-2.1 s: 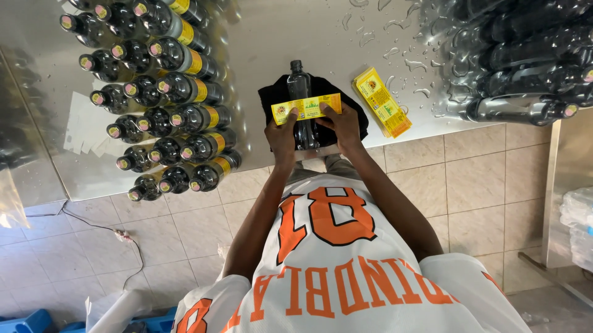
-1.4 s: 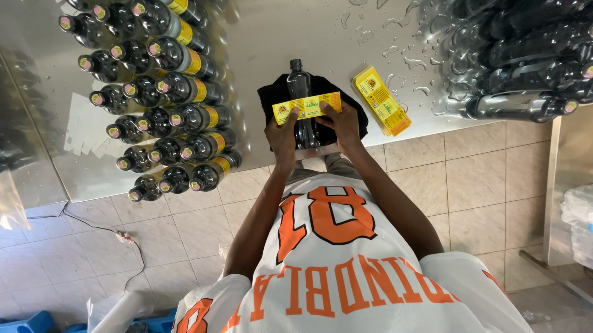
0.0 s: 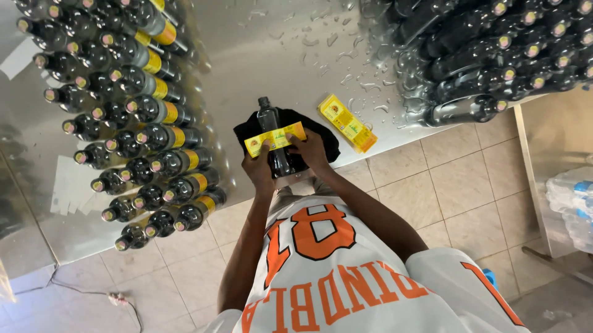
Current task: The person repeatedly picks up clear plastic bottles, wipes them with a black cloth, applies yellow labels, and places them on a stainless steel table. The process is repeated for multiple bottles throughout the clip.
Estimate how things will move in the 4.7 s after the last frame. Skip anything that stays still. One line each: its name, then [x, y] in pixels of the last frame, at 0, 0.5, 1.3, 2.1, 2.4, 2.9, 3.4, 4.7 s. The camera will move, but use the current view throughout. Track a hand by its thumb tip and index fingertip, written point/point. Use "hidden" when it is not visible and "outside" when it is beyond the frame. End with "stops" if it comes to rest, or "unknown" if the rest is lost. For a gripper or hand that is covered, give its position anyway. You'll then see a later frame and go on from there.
clear plastic bottle: [273, 137] [300, 129] [314, 121] [296, 134] [290, 131] [298, 121] [302, 124] [305, 129]
yellow label: [275, 139] [297, 136] [311, 140] [310, 151] [305, 150] [312, 136] [315, 138] [319, 140]
left hand: [270, 140]/[267, 145] [295, 134]/[290, 131] [300, 146]/[298, 134] [278, 134]/[288, 116] [267, 133]/[283, 115] [308, 144]/[292, 113] [315, 144]/[283, 110] [323, 137]/[295, 104]
right hand: [286, 136]/[289, 135] [289, 169]/[289, 139] [296, 157]/[309, 130] [294, 165]/[309, 131] [291, 174]/[301, 148] [301, 171]/[301, 148] [314, 162]/[312, 145] [319, 161]/[339, 131]

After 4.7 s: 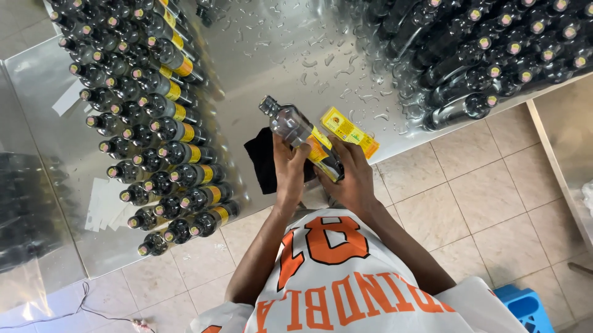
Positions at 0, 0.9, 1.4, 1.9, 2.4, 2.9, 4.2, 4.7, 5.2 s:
clear plastic bottle: [302, 138] [306, 131] [238, 198] [235, 153] [186, 90] [182, 86] stops
yellow label: [315, 147] [317, 139] [261, 197] [244, 160] [195, 99] [191, 92] stops
clear plastic bottle: hidden hidden hidden hidden hidden hidden [290, 101] [284, 154] [279, 153]
left hand: [317, 144]/[292, 117] [338, 148]/[315, 121] [273, 213]/[242, 180] [248, 197]/[205, 175] [264, 214]/[248, 188] [263, 177]/[256, 161] [274, 177]/[270, 162] [272, 199]/[266, 182] [272, 181]/[267, 169]
right hand: [317, 167]/[332, 137] [322, 157]/[336, 132] [274, 213]/[277, 168] [231, 167]/[234, 140] [196, 111]/[195, 91] [234, 69]/[230, 38] [284, 91]/[303, 72] [268, 144]/[284, 128] [275, 164]/[292, 142]

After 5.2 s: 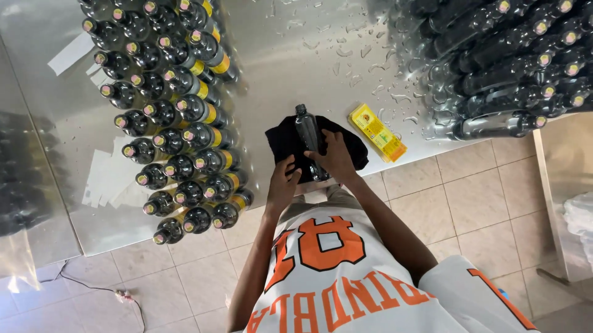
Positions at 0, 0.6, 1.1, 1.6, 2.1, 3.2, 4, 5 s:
yellow label: hidden hidden [379, 131] [384, 130] [373, 145] [378, 155] [373, 147] [311, 144]
white label backing strip: hidden hidden hidden hidden hidden hidden [364, 158] [212, 182]
left hand: [300, 170]/[293, 156] [303, 166]/[302, 149] [305, 165]/[300, 150] [321, 153]/[319, 136] [360, 140]/[356, 132] [357, 144]/[364, 133] [360, 143]/[357, 124] [166, 205]/[172, 187]
right hand: [305, 152]/[323, 131] [305, 156]/[320, 134] [357, 133]/[368, 120] [374, 134]/[373, 128] [372, 150]/[377, 134] [391, 142]/[395, 143] [391, 144]/[388, 139] [362, 140]/[360, 137]

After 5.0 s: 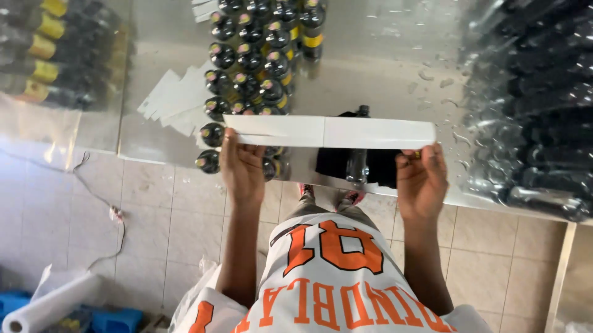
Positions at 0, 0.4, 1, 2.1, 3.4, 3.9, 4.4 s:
yellow label: [380, 133] [432, 139] [397, 151] [365, 147] stops
white label backing strip: [274, 130] [145, 104] hidden hidden hidden hidden hidden
left hand: [228, 132]/[238, 119] [112, 116]/[118, 112] [382, 173]/[389, 146] [356, 142]/[349, 147] stops
right hand: [428, 149]/[427, 146] [447, 152]/[447, 149] [401, 158]/[398, 150] [379, 147]/[379, 148] [379, 146]/[377, 147] [377, 147]/[376, 148] [371, 150]/[373, 149]

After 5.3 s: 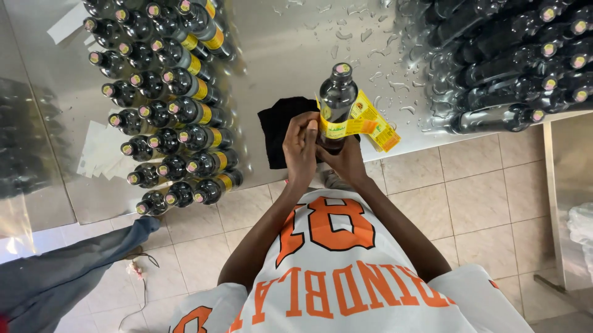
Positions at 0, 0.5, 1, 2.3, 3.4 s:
clear plastic bottle: [336, 109] [317, 113] [322, 104] [337, 109] [317, 75]
yellow label: [341, 128] [330, 130] [335, 116] [347, 117] [326, 87]
left hand: [313, 124]/[317, 113] [299, 108]/[299, 92] [329, 126]/[306, 92] [352, 115]/[337, 89] [349, 114]/[330, 84]
right hand: [309, 149]/[325, 131] [306, 161]/[321, 143] [324, 153]/[338, 129] [349, 141]/[375, 120] [334, 112]/[353, 86]

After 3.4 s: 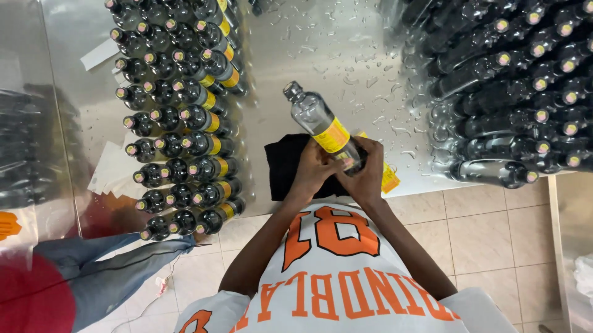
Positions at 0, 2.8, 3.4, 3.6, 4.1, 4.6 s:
clear plastic bottle: [324, 128] [220, 102] stops
yellow label: [332, 137] [227, 106] stops
clear plastic bottle: hidden [427, 67] [302, 166] [295, 174] [283, 167] [292, 167]
left hand: [352, 163]/[336, 133] [291, 177]/[292, 168] [284, 173]/[288, 164] [283, 180]/[288, 169] [274, 179]/[277, 166] [283, 177]/[288, 166]
right hand: [338, 159]/[358, 139] [422, 62]/[439, 59] [300, 125]/[301, 126] [285, 133]/[288, 132] [289, 165]/[303, 155] [286, 177]/[306, 158]

